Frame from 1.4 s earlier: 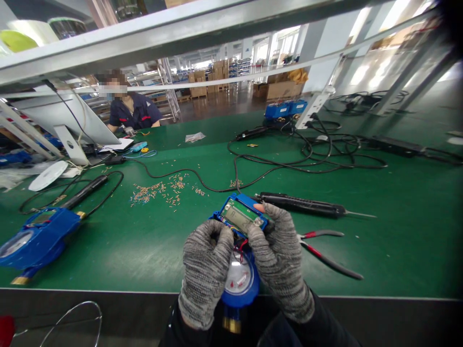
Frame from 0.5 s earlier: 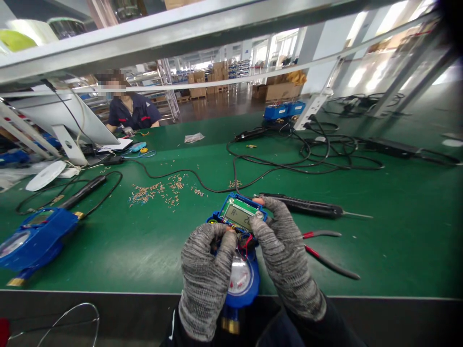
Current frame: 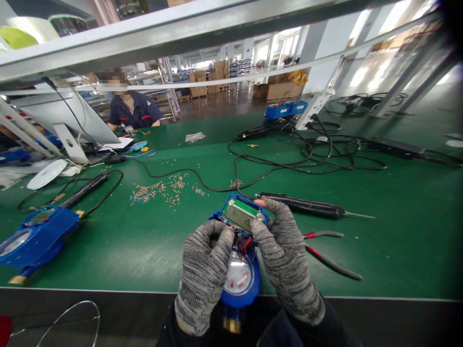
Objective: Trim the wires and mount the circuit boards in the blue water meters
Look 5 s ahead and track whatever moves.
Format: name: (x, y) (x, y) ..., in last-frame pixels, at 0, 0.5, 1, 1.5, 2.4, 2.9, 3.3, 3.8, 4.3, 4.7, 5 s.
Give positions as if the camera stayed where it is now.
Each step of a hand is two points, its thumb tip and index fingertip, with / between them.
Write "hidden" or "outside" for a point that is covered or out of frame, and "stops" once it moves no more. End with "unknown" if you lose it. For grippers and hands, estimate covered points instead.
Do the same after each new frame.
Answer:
blue water meter with white dial: (239, 265) (239, 267) (237, 265) (238, 259) (229, 257) (230, 258) stops
LCD circuit board in blue tray: (242, 215) (241, 217) (241, 216) (241, 214) (230, 205) (231, 212) (236, 213) (233, 211) stops
red-handled wire cutters: (315, 247) (315, 247) (315, 247) (315, 247) (315, 247) (315, 247) (315, 247) (315, 247) (297, 241) (302, 232) (227, 203)
left hand: (233, 228)/(233, 235) (235, 229)/(236, 240) (225, 226)/(212, 209) (234, 227)/(234, 207) (231, 212)/(226, 222) (229, 216)/(226, 225) (227, 215)/(226, 218) (224, 209)/(218, 191) (226, 221)/(223, 196) (233, 223)/(224, 197) (232, 223)/(221, 198)
right hand: (254, 218)/(256, 204) (253, 219)/(255, 205) (252, 220)/(255, 204) (253, 214)/(249, 196) (234, 233)/(223, 227) (237, 228)/(230, 229) (245, 232)/(241, 233) (306, 242)/(300, 215) (335, 256)/(314, 233) (320, 241)/(310, 230) (290, 219)/(281, 198)

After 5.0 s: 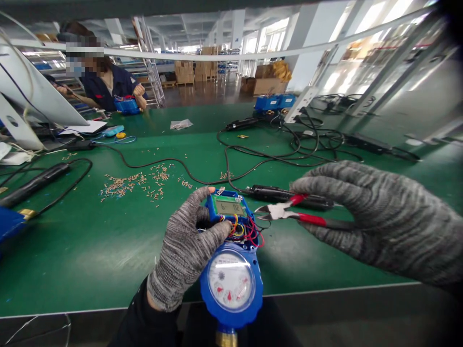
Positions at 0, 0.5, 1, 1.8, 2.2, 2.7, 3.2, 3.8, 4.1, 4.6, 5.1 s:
red-handled wire cutters: (293, 210) (252, 201) hidden hidden hidden (266, 192) hidden hidden hidden hidden (306, 138)
left hand: (229, 222)/(214, 191) (228, 221)/(208, 192) (227, 220)/(207, 191) (223, 216)/(206, 191) (221, 219)/(208, 192) (224, 224)/(215, 192) (224, 213)/(212, 190) (226, 212)/(211, 191) (227, 215)/(211, 192) (221, 217)/(210, 192) (220, 219)/(210, 193)
right hand: (301, 216)/(290, 191) (295, 205)/(282, 178) (274, 218)/(263, 178) (285, 204)/(266, 196) (289, 189)/(266, 187) (272, 200)/(257, 194) (276, 195)/(262, 176) (292, 202)/(266, 186) (298, 203)/(266, 187) (282, 192)/(263, 183) (285, 167)/(282, 166)

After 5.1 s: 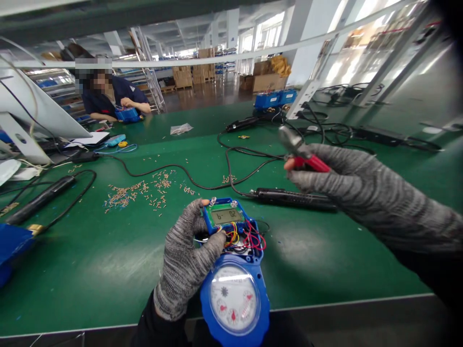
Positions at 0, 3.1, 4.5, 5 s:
LCD circuit board in blue tray: (225, 214) hidden (210, 182) (220, 192)

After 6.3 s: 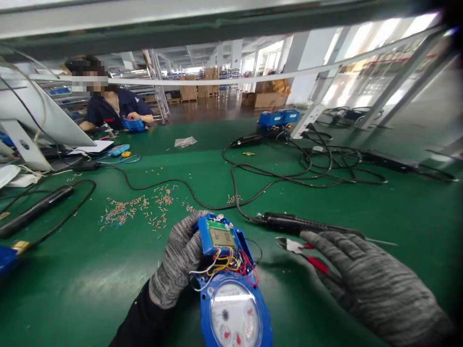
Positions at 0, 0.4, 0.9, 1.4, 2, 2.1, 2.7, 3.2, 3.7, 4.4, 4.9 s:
blue water meter with white dial: (234, 297) (235, 302) (234, 303) (234, 303) (235, 302) (235, 302) (229, 307) (231, 307) stops
LCD circuit board in blue tray: (220, 235) (218, 236) (216, 235) (215, 234) (215, 234) (215, 234) (214, 234) (204, 235) (208, 233) stops
red-handled wire cutters: (307, 255) (304, 242) (273, 258) (269, 266) (269, 256) (271, 256) (235, 322) (228, 285) (242, 273) (251, 262) (250, 259)
left hand: (216, 232)/(215, 221) (215, 229)/(215, 221) (215, 232)/(214, 221) (216, 231)/(215, 223) (214, 233)/(215, 221) (215, 233)/(215, 221) (213, 231)/(212, 221) (204, 225)/(201, 224) (208, 224)/(207, 229) (209, 225)/(208, 226) (210, 224)/(209, 226)
right hand: (320, 266)/(300, 247) (313, 251)/(303, 222) (279, 264)/(275, 236) (272, 270)/(271, 247) (270, 255)/(273, 236) (272, 253)/(273, 235) (245, 304)/(227, 280) (229, 269)/(222, 263) (251, 274)/(237, 248) (268, 268)/(252, 237) (269, 265)/(253, 232)

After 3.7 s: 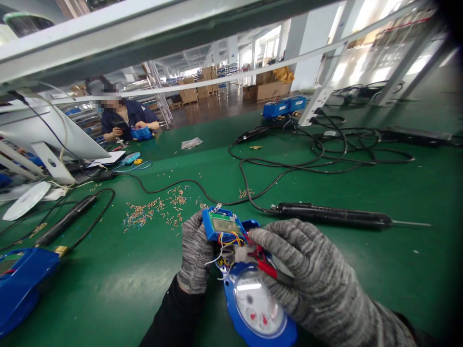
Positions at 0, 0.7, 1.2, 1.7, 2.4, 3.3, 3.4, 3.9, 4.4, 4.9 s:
red-handled wire cutters: (260, 259) (269, 249) (267, 246) (267, 244) (293, 241) (267, 242) (268, 242) (266, 242) (293, 202) (291, 88)
right hand: (270, 260)/(253, 236) (286, 253)/(267, 225) (287, 251)/(267, 220) (282, 249)/(265, 221) (285, 241)/(279, 216) (277, 242)/(264, 218) (277, 242)/(264, 218) (276, 240)/(261, 220) (283, 213)/(276, 194) (269, 128)/(252, 127)

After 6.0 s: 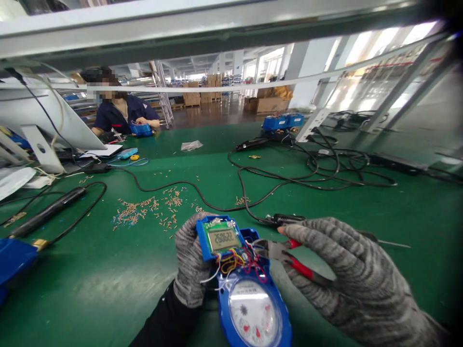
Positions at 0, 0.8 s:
red-handled wire cutters: (292, 255) (271, 253)
right hand: (285, 250)/(282, 229) (280, 252)/(270, 229)

